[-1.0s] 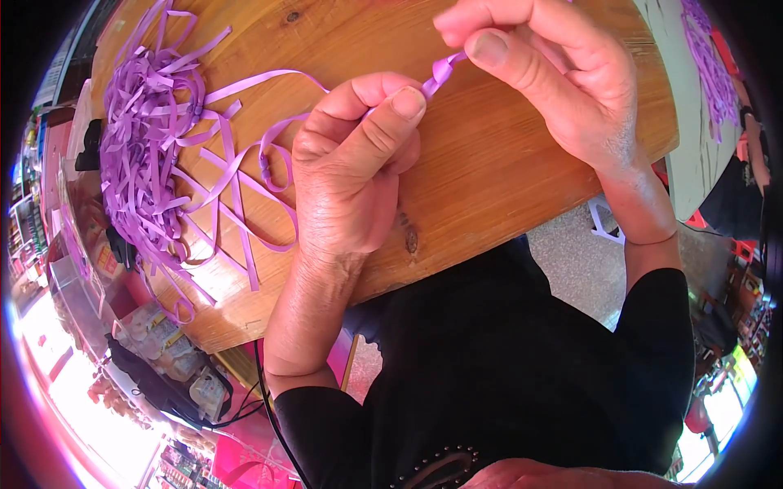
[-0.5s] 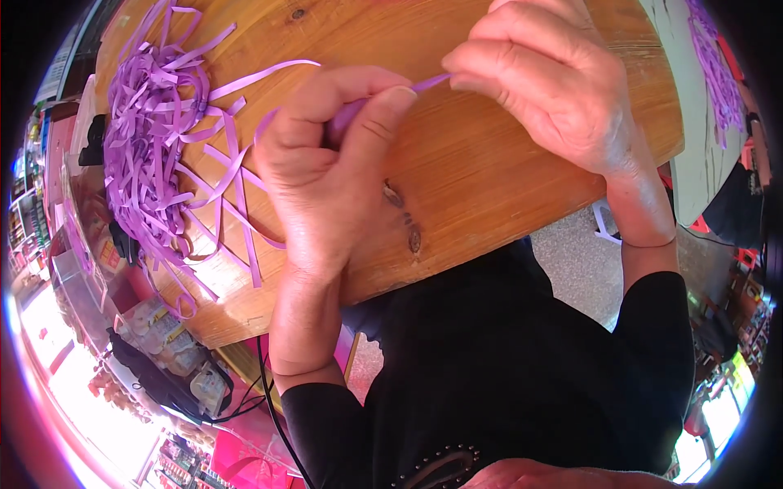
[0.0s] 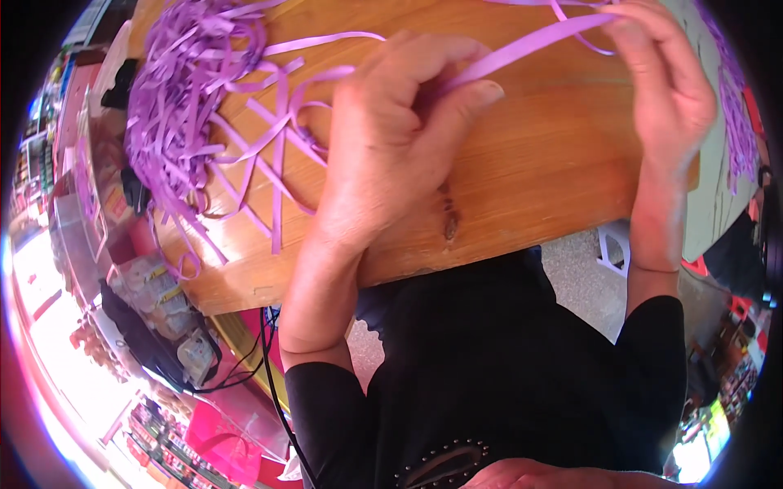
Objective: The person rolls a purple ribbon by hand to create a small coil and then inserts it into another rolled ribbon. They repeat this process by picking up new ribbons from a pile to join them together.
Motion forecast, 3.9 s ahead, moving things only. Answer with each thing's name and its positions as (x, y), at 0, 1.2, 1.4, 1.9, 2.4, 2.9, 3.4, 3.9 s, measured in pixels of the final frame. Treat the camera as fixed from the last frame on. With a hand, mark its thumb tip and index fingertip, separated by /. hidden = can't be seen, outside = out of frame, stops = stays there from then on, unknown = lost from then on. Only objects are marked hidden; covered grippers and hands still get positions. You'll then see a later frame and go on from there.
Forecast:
purple ribbon with rolled ends: (526, 46) (533, 59) (536, 58) (541, 57) (438, 119) (431, 103) (390, 98) (376, 93)
left hand: (471, 91)/(466, 61) (410, 174)/(371, 78) (391, 168)/(377, 97) (409, 176)/(406, 163) (222, 204)/(214, 207) (151, 247)/(151, 245) (151, 259)/(150, 252) (136, 239)/(145, 229)
right hand: (608, 45)/(610, 18) (412, 202)/(359, 157) (409, 182)/(381, 153) (466, 185)/(448, 167) (638, 100)/(649, 91) (679, 100)/(683, 93) (692, 77)/(688, 63) (700, 62)/(689, 45)

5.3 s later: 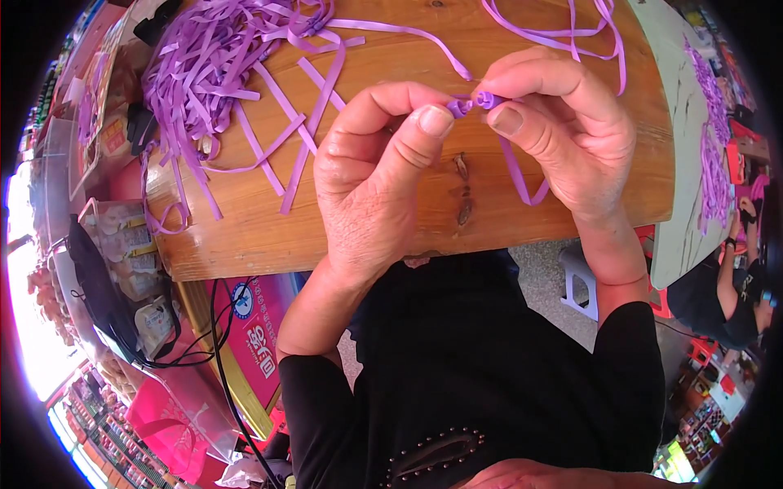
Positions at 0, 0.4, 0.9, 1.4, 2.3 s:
purple ribbon with rolled ends: (477, 104) (479, 115) (474, 112) (475, 117) (477, 133)
left hand: (427, 113)/(436, 95) (474, 140)/(466, 109) (446, 129)/(447, 114) (451, 131)/(451, 113) (475, 145)/(467, 136)
right hand: (499, 121)/(491, 79) (500, 120)/(487, 94) (500, 123)/(494, 97) (505, 122)/(496, 103) (495, 136)/(495, 121)

